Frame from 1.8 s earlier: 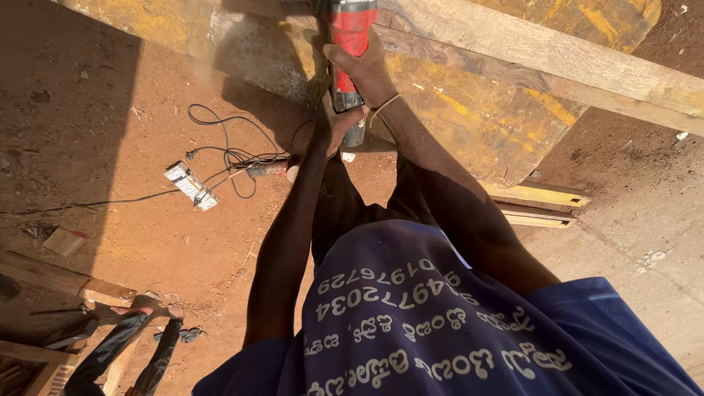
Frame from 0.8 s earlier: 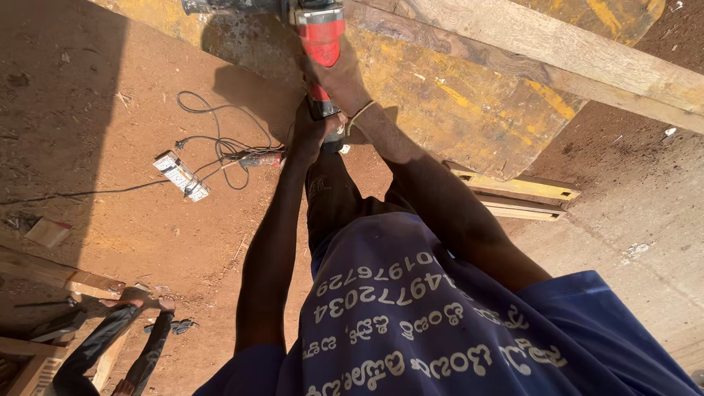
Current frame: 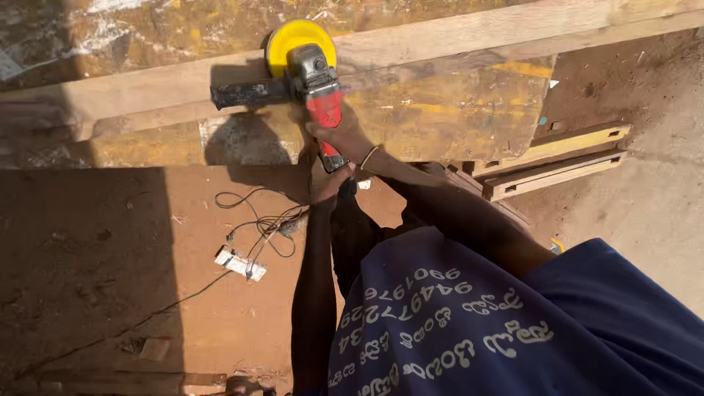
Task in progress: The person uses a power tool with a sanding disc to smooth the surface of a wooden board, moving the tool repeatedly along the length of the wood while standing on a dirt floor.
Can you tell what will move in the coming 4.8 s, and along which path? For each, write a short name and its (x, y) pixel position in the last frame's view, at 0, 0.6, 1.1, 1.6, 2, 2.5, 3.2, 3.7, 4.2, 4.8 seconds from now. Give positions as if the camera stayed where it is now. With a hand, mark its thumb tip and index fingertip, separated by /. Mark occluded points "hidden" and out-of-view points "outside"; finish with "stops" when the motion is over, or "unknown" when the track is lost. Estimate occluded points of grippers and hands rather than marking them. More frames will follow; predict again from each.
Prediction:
red angle grinder with yellow sanding disc: (322, 105) (378, 85) (268, 91) (332, 102) (600, 63) (387, 66) (559, 9) outside outside (387, 49)
left hand: (349, 167)/(341, 153) (392, 159)/(388, 147) (301, 157)/(292, 139) (358, 167)/(353, 157) (566, 129)/(557, 120) (403, 136)/(402, 130) (529, 89)/(522, 79) (560, 58)/(549, 51) (515, 81)/(508, 73) (414, 113)/(409, 101)
right hand: (314, 130)/(316, 112) (356, 111)/(358, 108) (248, 115)/(257, 103) (321, 123)/(329, 95) (584, 69)/(577, 69) (378, 90)/(382, 71) (538, 20)/(533, 23) outside (520, 6)/(519, 7) (375, 70)/(384, 48)

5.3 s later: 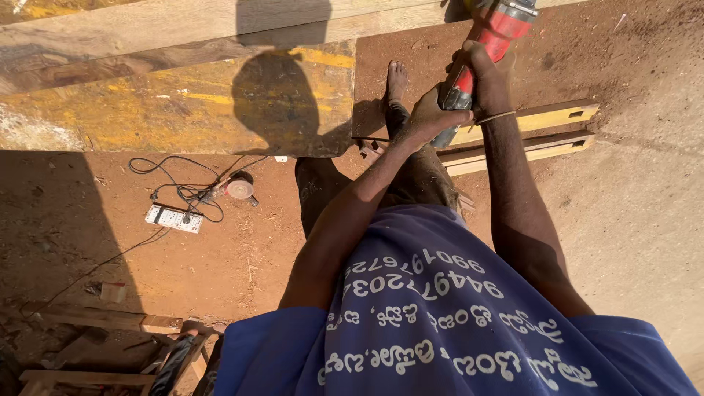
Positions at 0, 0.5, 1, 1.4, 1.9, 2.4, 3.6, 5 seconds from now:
red angle grinder with yellow sanding disc: (498, 31) (276, 102) (426, 37) (200, 100) (514, 31) (638, 120) (562, 116) (366, 73)
long wooden beam with mortise: (99, 38) (99, 38) (99, 38) (99, 38) (99, 38) outside (63, 109) outside
left hand: (468, 118)/(460, 98) (328, 152)/(318, 143) (413, 119)/(404, 101) (268, 150)/(260, 145) (472, 113)/(468, 89) outside (315, 105)/(309, 40) (379, 144)/(377, 126)
right hand: (466, 46)/(463, 46) (272, 122)/(269, 95) (394, 51)/(396, 49) (193, 133)/(188, 103) (491, 40)/(493, 36) (621, 117)/(615, 109) (538, 121)/(533, 115) (348, 93)/(357, 77)

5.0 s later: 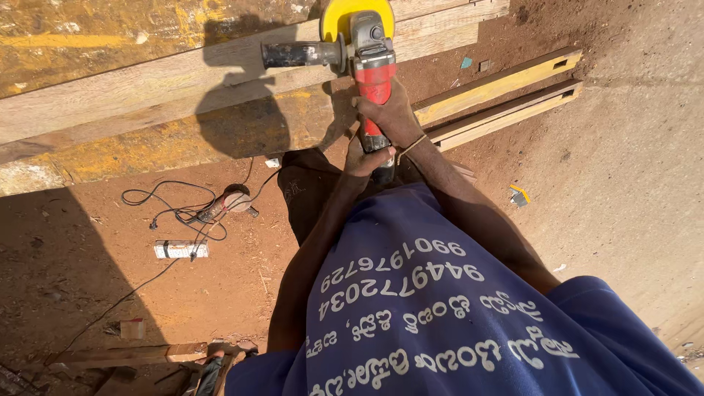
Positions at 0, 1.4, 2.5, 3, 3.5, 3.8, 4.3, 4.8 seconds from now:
red angle grinder with yellow sanding disc: (374, 80) (255, 112) (559, 53) (471, 43) (305, 67) (254, 94) (345, 75) (389, 87)
left hand: (389, 150)/(385, 131) (302, 166)/(299, 153) (513, 119)/(504, 106) (454, 117)/(450, 115) (331, 135)/(328, 126) (299, 155)/(299, 145) (353, 150)/(350, 137) (389, 156)/(388, 144)
right hand: (358, 103)/(366, 85) (239, 138)/(247, 112) (535, 57)/(530, 59) (453, 59)/(455, 53) (286, 91)/(291, 82) (244, 121)/(250, 101) (326, 98)/(333, 85) (373, 105)/(384, 89)

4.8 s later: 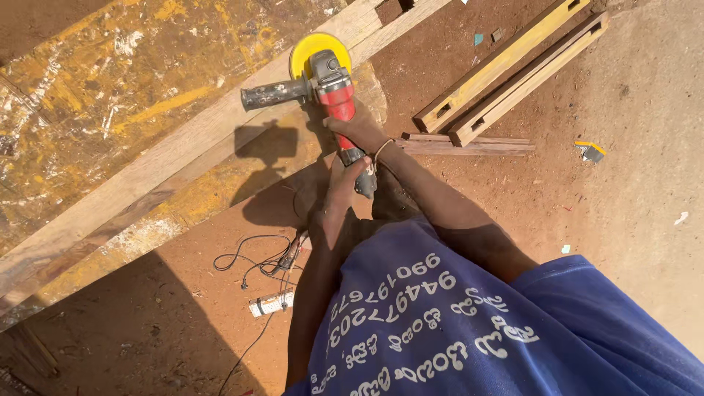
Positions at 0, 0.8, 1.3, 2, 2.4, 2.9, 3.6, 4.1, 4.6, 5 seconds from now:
red angle grinder with yellow sanding disc: (337, 102) (518, 3) (430, 79) (264, 222) (298, 188) (172, 276) (95, 309) (74, 351) (66, 369) (69, 348)
left hand: (365, 161)/(362, 150) (515, 83)/(502, 72) (459, 142)/(446, 131) (324, 235)/(321, 231) (354, 215)/(338, 204) (247, 259)/(248, 250) (145, 297)/(146, 292) (114, 332)/(115, 328) (65, 368)/(71, 357) (110, 330)/(112, 323)
right hand: (328, 124)/(333, 106) (507, 15)/(500, 20) (417, 106)/(415, 104) (273, 243)/(265, 228) (299, 211)/(295, 201) (174, 315)/(170, 303) (111, 324)/(111, 311) (89, 358)/(89, 350) (64, 380)/(63, 370) (81, 360)/(80, 345)

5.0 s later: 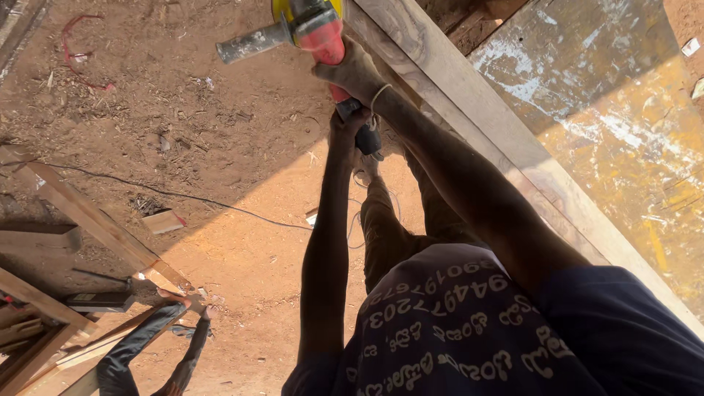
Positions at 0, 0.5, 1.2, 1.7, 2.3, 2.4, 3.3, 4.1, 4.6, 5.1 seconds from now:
red angle grinder with yellow sanding disc: (322, 42) (522, 209) (588, 332) (572, 356) (600, 352) (607, 348) (599, 336) (568, 290) (581, 282) (525, 277)
left hand: (369, 110)/(365, 102) (493, 258)/(492, 242) (563, 348)/(554, 338) (556, 359)/(557, 341) (521, 287)/(528, 277) (531, 288)/(531, 280) (539, 313)/(529, 305) (485, 268)/(479, 264) (478, 263)/(474, 258) (397, 253)/(395, 247)
right hand: (316, 73)/(325, 56) (504, 219)/(504, 208) (575, 323)/(569, 305) (570, 350)/(564, 339) (601, 351)/(593, 337) (611, 350)/(606, 335) (596, 337)/(594, 322) (566, 290)/(562, 279) (572, 281)/(566, 265) (518, 283)/(509, 263)

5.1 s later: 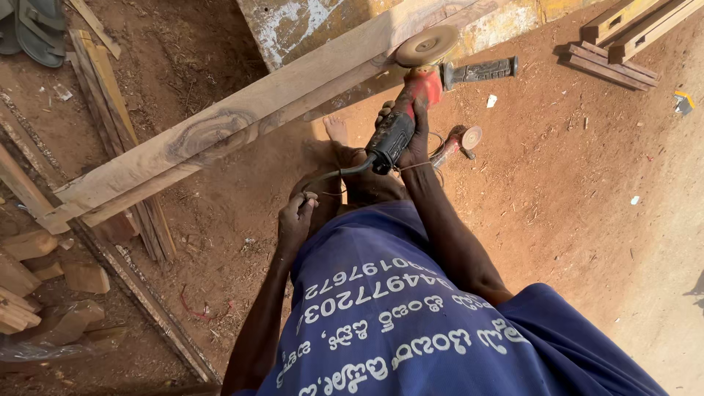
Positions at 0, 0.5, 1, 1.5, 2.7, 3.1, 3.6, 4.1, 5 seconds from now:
red angle grinder with yellow sanding disc: (419, 90) (304, 134) (103, 224) (91, 181) (233, 190) (262, 174) (261, 160) (254, 136) (267, 119)
long wooden beam with mortise: (440, 15) (440, 15) (440, 15) (440, 15) (235, 12) (278, 35) (257, 0) outside outside
left hand: (311, 198)/(314, 195) (250, 237)/(255, 234) (143, 285)/(147, 276) (65, 274)/(62, 251) outside (1, 124)/outside (30, 95)/(23, 45) outside (70, 77)/(40, 43)
right hand: (421, 101)/(393, 102) (312, 146)/(282, 149) (117, 239)/(92, 255) (95, 203)/(79, 215) (214, 202)/(203, 195) (241, 184)/(236, 178) (243, 168)/(237, 161) (240, 148)/(233, 140) (254, 134)/(242, 128)

